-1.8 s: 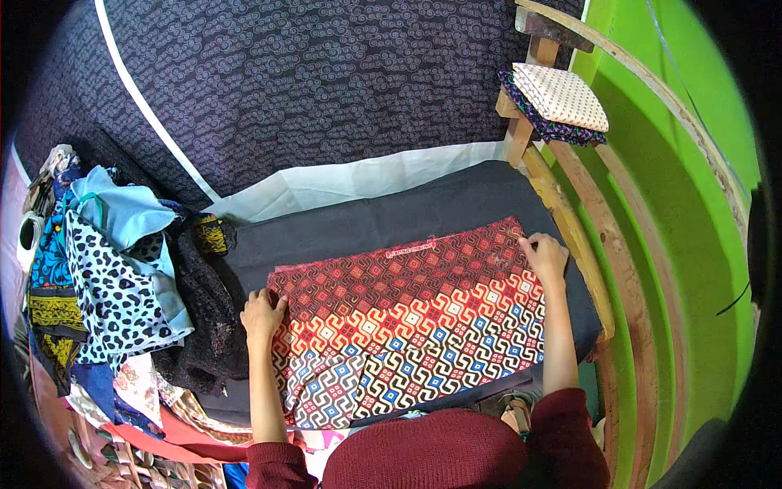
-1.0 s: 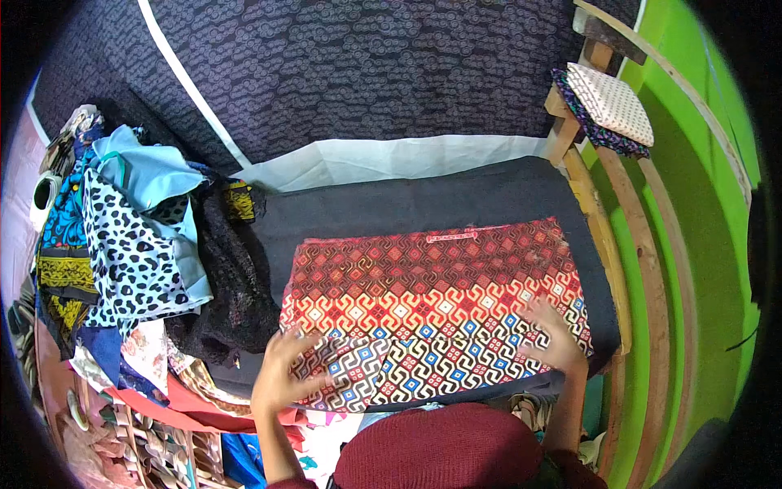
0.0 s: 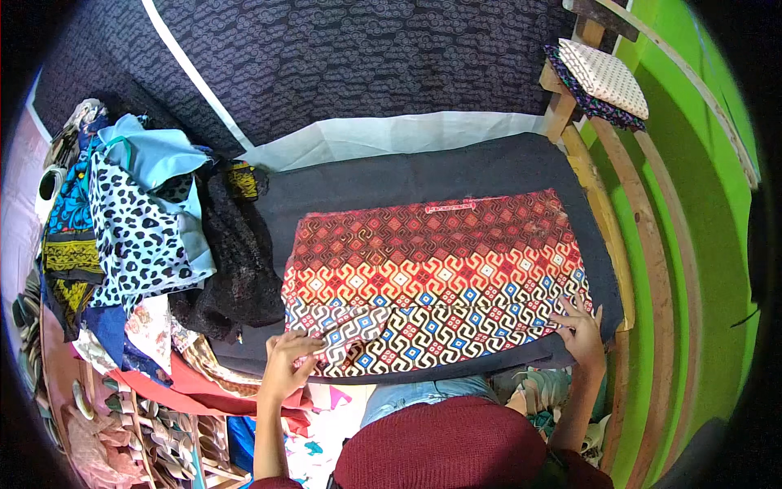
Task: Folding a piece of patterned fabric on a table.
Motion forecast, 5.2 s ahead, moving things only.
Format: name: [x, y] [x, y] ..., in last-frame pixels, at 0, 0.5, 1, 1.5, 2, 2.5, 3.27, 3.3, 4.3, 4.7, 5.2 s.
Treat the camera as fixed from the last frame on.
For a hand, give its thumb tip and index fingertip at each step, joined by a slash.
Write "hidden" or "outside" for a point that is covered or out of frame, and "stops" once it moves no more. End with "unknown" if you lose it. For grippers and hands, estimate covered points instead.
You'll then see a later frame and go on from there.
red geometric patterned fabric: [437, 285] [441, 285] [436, 284] [439, 283] [435, 284] [438, 288] [438, 288] [438, 288] [437, 249] stops
left hand: [316, 359]/[323, 349] [340, 315]/[339, 316] [316, 346]/[307, 337] [309, 335]/[305, 337] [291, 350]/[287, 335] [338, 378]/[352, 344] [316, 382]/[317, 361] [315, 381]/[317, 362] [288, 224]/[291, 226] [301, 214]/[300, 218] [295, 224]/[289, 230]
right hand: [561, 332]/[552, 318] [489, 339]/[489, 301] [372, 334]/[368, 327] [374, 334]/[380, 328] [402, 336]/[402, 326] [475, 357]/[461, 335] [569, 339]/[556, 313] [570, 339]/[556, 313] [561, 204]/[560, 196] [545, 198]/[547, 194] [554, 199]/[562, 199]

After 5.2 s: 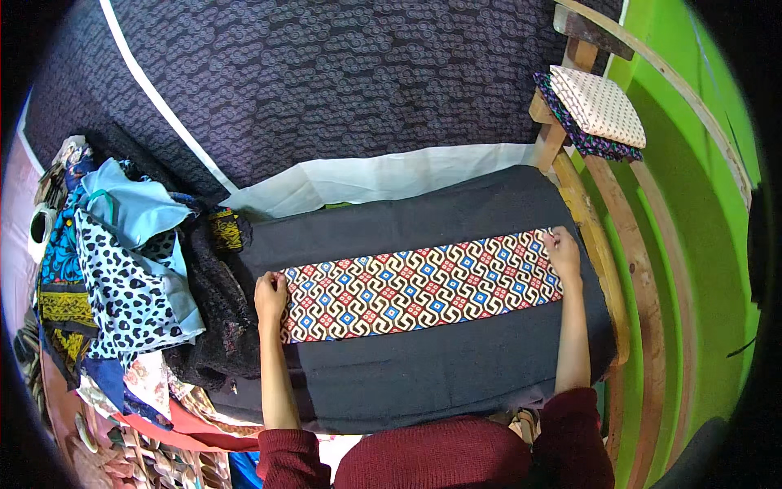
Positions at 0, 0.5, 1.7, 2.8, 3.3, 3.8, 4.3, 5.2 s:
red geometric patterned fabric: [423, 289] [427, 285] [432, 366] [426, 361] [434, 358] stops
left hand: [283, 272]/[278, 277] [305, 282]/[290, 291] [289, 352]/[284, 343] [275, 338]/[274, 339] [365, 369]/[346, 340] [382, 370]/[365, 340] [381, 370]/[365, 341] [365, 369]/[352, 343]
right hand: [546, 235]/[554, 233] [536, 241]/[539, 248] [568, 299]/[575, 294] [567, 286]/[571, 286] [410, 359]/[409, 330] [545, 317]/[557, 295] [538, 337]/[546, 317] [562, 316]/[583, 295]

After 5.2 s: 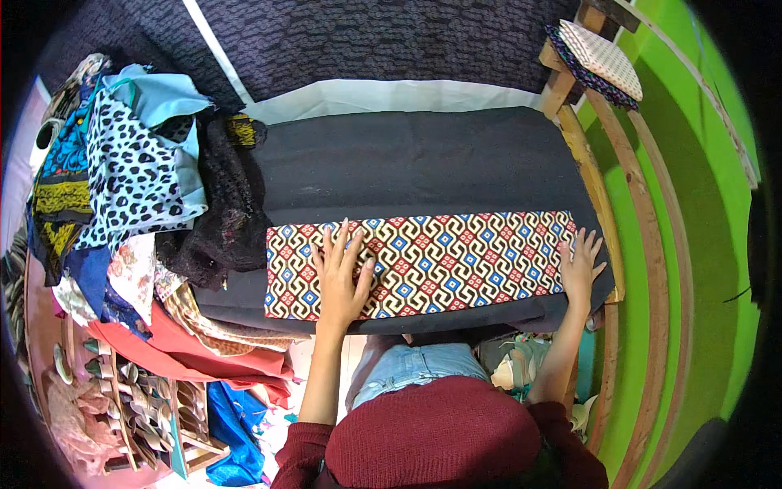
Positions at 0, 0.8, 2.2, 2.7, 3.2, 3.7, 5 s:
left hand: [368, 263]/[358, 232] [313, 276]/[308, 248] [327, 324]/[348, 284] [308, 305]/[328, 280] [272, 294]/[282, 276] [265, 270]/[257, 261] [280, 246]/[273, 241]
right hand: [562, 244]/[582, 229] [444, 257]/[451, 231] [400, 321]/[396, 284] [547, 291]/[538, 257] [575, 275]/[567, 254] [578, 258]/[581, 248] [574, 238]/[576, 229]

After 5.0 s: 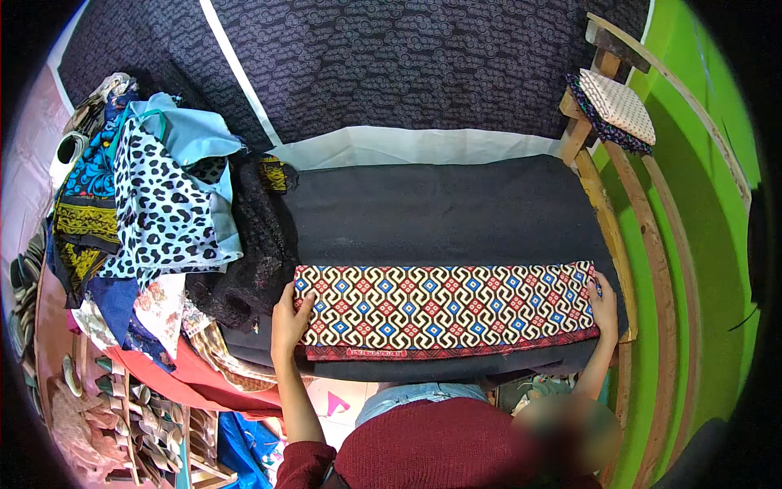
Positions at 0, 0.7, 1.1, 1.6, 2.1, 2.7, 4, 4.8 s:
left hand: [312, 293]/[304, 287] [317, 323]/[306, 309] [328, 356]/[324, 319] [343, 352]/[346, 319] [344, 341]/[348, 319] [334, 337]/[347, 324] [325, 341]/[343, 330] [316, 343]/[336, 334]
right hand: [590, 283]/[592, 273] [572, 300]/[588, 285] [384, 363]/[378, 334] [375, 326]/[373, 316] [382, 336]/[367, 318] [374, 347]/[361, 320] [386, 336]/[356, 320] [391, 347]/[377, 321]

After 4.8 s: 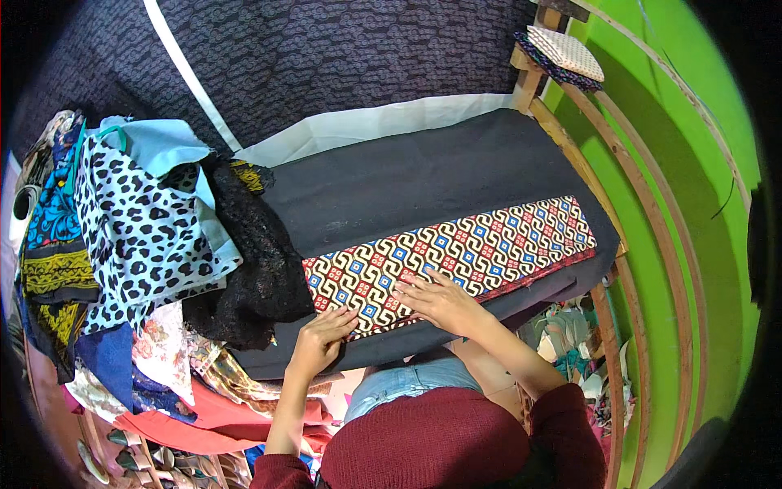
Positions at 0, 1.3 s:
left hand: [338, 338]/[357, 321] [367, 336]/[361, 298]
right hand: [415, 317]/[395, 295] [567, 250]/[570, 234]

